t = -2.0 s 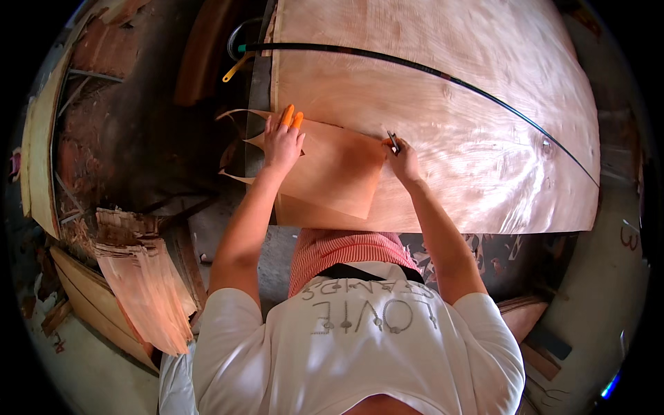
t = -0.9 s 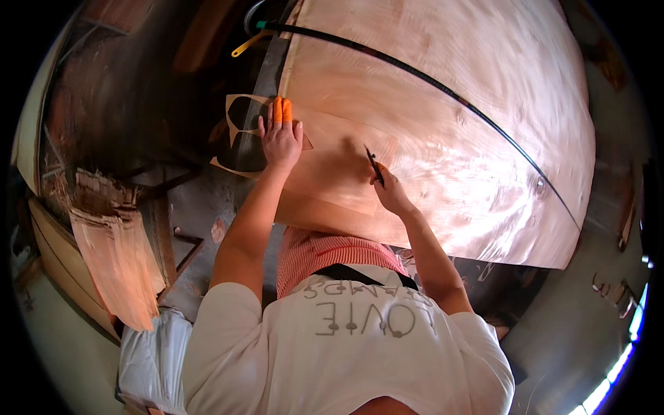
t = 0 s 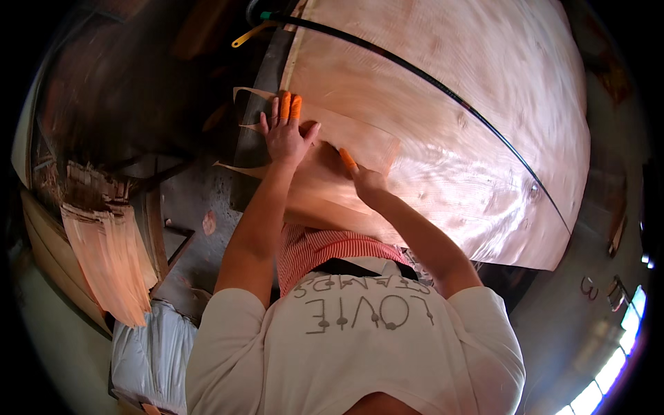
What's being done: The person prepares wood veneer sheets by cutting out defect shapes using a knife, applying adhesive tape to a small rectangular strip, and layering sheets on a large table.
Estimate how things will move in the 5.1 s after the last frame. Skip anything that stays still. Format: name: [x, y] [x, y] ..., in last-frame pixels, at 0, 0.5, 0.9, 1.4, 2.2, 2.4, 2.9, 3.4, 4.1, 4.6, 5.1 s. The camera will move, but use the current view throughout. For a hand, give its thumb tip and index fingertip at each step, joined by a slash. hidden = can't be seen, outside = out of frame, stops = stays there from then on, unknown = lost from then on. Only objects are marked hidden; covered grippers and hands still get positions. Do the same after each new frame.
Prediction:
black utility knife: [343, 158] [400, 153] [322, 107] [354, 113] [385, 177] [393, 186] [403, 184] [397, 158] [395, 158] [391, 156] [389, 157]
veneer strip with leaf-shaped cutouts: [316, 161] [317, 162] [326, 158] [328, 155] [317, 155] [318, 154] [316, 156] [316, 153] [294, 160] [337, 18] [491, 136]
leaf-shaped veneer patch: hidden hidden hidden hidden hidden [369, 144] [369, 144] [369, 144] [356, 143] [367, 142] [353, 132]
left hand: [315, 124]/[299, 99] [315, 127]/[296, 101] [317, 126]/[298, 101] [322, 128]/[319, 106] [322, 130]/[324, 109] [322, 130]/[324, 109] [323, 130]/[325, 109] [321, 130]/[324, 109] [279, 174]/[291, 162] [303, 17]/[317, 5] [405, 148]/[412, 124]
right hand: [357, 173]/[352, 162] [429, 153]/[399, 148] [356, 110]/[324, 106] [376, 126]/[354, 114] [386, 197]/[388, 190] [391, 191]/[394, 185] [396, 178]/[395, 186] [391, 155]/[388, 156] [385, 154]/[384, 157] [382, 155]/[375, 154] [380, 156]/[376, 158]

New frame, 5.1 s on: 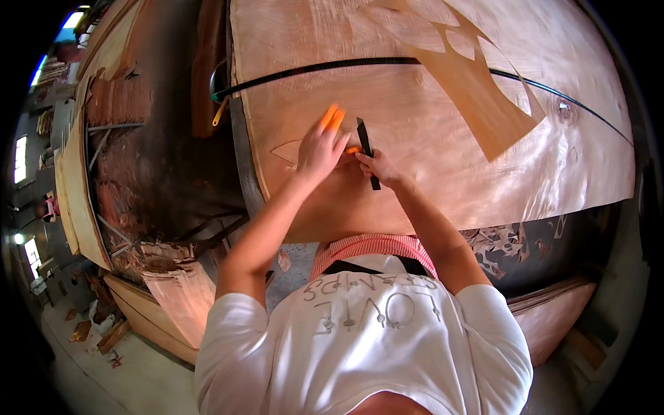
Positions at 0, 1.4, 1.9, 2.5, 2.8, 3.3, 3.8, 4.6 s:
black utility knife: [367, 151] [610, 207] hidden hidden hidden hidden [631, 194] [610, 227]
left hand: [353, 140]/[347, 116] [345, 153]/[328, 147] [380, 146]/[353, 147] [384, 144]/[356, 146] [376, 147]/[348, 148] [382, 155]/[353, 157] [367, 153]/[334, 153] [355, 160]/[340, 148]
right hand: [358, 155]/[356, 158] [612, 200]/[610, 195] unknown

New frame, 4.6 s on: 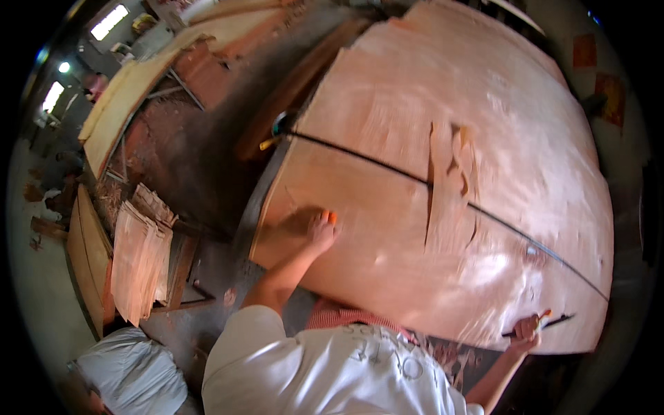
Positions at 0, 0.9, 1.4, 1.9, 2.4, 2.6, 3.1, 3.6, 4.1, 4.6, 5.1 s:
black utility knife: [542, 326] [407, 281] [361, 241] [354, 229] [355, 249] [372, 257] [338, 215] [334, 217] [346, 217] [329, 239] [318, 212]
white adhesive tape strip: hidden [391, 289] [348, 262] [340, 255] [344, 250] [358, 252] [326, 207] [321, 210] [331, 216] [318, 233] [304, 207]
left hand: [338, 232]/[332, 218] [331, 242]/[331, 225] [332, 245]/[333, 225] [331, 240]/[338, 228] [326, 252]/[339, 236] [326, 252]/[339, 236] [311, 224]/[313, 208] [312, 215]/[318, 208] [311, 215]/[317, 208] [304, 238]/[311, 230] [292, 214]/[294, 202]
right hand: [535, 330]/[538, 321] [396, 287]/[394, 274] [350, 247]/[354, 242] [348, 235]/[354, 233] [347, 257]/[349, 259] [363, 261]/[364, 264] [328, 215]/[329, 219] [325, 216]/[327, 220] [339, 224]/[339, 229] [318, 242]/[319, 248] [309, 215]/[309, 221]

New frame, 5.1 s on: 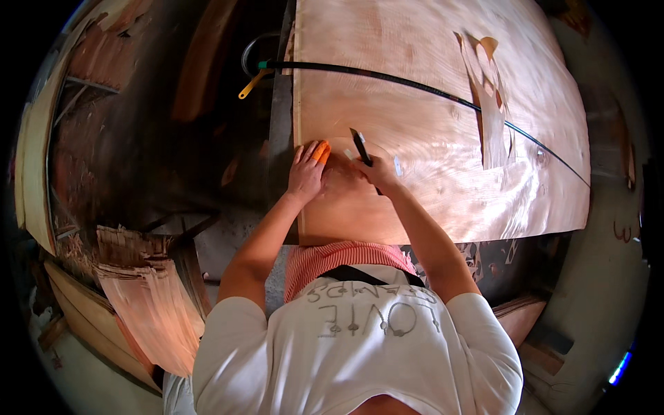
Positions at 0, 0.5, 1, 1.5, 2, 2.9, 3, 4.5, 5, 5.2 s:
black utility knife: [363, 155] [337, 143] [350, 181] [346, 201] [404, 285] hidden hidden [543, 214] [538, 228] [536, 211]
veneer strip with leaf-shaped cutouts: [490, 106] [490, 106] [490, 106] [490, 106] [490, 106] [490, 106] [490, 106] [490, 106] [490, 106] [478, 144]
white adhesive tape strip: [350, 156] [326, 155] [332, 179] [332, 195] [349, 217] stops
left hand: [330, 167]/[327, 150] [317, 161]/[320, 145] [310, 162]/[317, 147] [319, 213]/[327, 195] [339, 236]/[332, 219] [479, 246]/[477, 240] [484, 246]/[482, 240] [511, 227]/[515, 212] [510, 232]/[510, 220] [491, 188]/[486, 179]
right hand: [354, 162]/[354, 168] [326, 147]/[328, 154] [338, 181]/[339, 189] [340, 206]/[338, 217] [398, 289]/[395, 287] [425, 311]/[424, 310] [428, 311]/[426, 310] [545, 221]/[548, 212] [537, 232]/[542, 223] [536, 214]/[538, 206]

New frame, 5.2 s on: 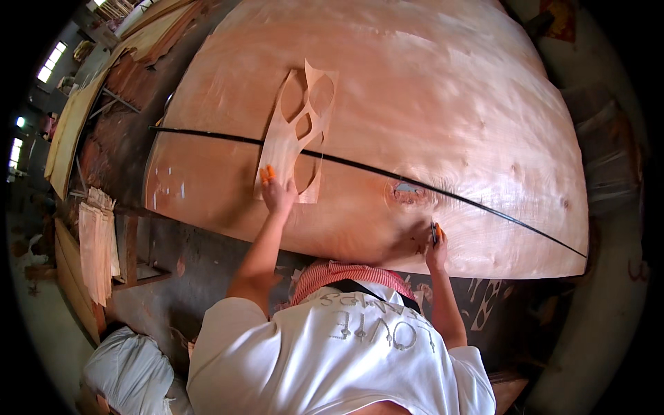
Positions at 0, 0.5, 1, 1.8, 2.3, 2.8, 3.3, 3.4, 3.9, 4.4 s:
black utility knife: [434, 233] [442, 196] [440, 165] [431, 216] [432, 195] [477, 182] [447, 215] [446, 216] [397, 206] [387, 205]
veneer strip with leaf-shaped cutouts: [294, 140] [301, 146] [240, 133] [347, 179] [349, 194] [393, 156] [387, 173] [389, 175] [379, 177] [375, 174]
long black strap: [394, 175] [384, 185] [409, 118] [417, 79] stops
left hand: [293, 182]/[272, 168] [275, 170]/[266, 165] [251, 151]/[251, 150] [374, 197]/[373, 197] [368, 219]/[361, 204] [361, 152]/[374, 140] [383, 200]/[388, 185] [386, 204]/[390, 185] [375, 186]/[375, 169] [374, 187]/[375, 171]
right hand: [432, 238]/[439, 226] [433, 200]/[431, 195] [433, 165]/[428, 158] [422, 211]/[417, 217] [415, 191]/[413, 197] [458, 173]/[456, 180] [437, 216]/[435, 221] [437, 218]/[436, 223] [401, 215]/[403, 201] [395, 219]/[394, 209]

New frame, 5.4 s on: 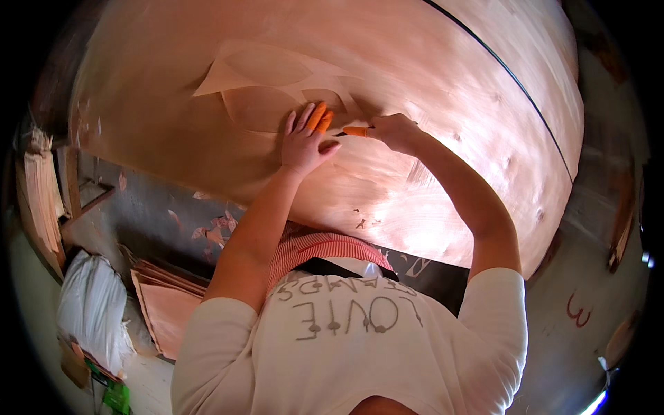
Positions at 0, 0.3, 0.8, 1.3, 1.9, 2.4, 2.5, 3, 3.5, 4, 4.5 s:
black utility knife: [354, 132] [379, 131] [400, 174] [407, 210] [427, 153] [374, 177] [375, 177] [381, 170] [394, 169] [388, 162] [386, 164]
veneer strip with leaf-shaped cutouts: [311, 95] [304, 99] [331, 119] [330, 119] [328, 119] [335, 115] [330, 113] [311, 106] [204, 149] hidden hidden
leaf-shaped veneer patch: hidden hidden hidden [378, 161] [378, 161] [365, 154] [361, 151] [348, 143] [364, 152] [358, 147] [367, 155]
left hand: [336, 143]/[330, 115] [336, 142]/[330, 115] [349, 152]/[362, 137] unknown
right hand: [384, 134]/[351, 132] [404, 140]/[375, 128] [406, 189]/[402, 187] [403, 206]/[404, 200] [414, 151]/[413, 156] [398, 157]/[387, 149] [396, 154]/[386, 147] [397, 151]/[387, 145] stops

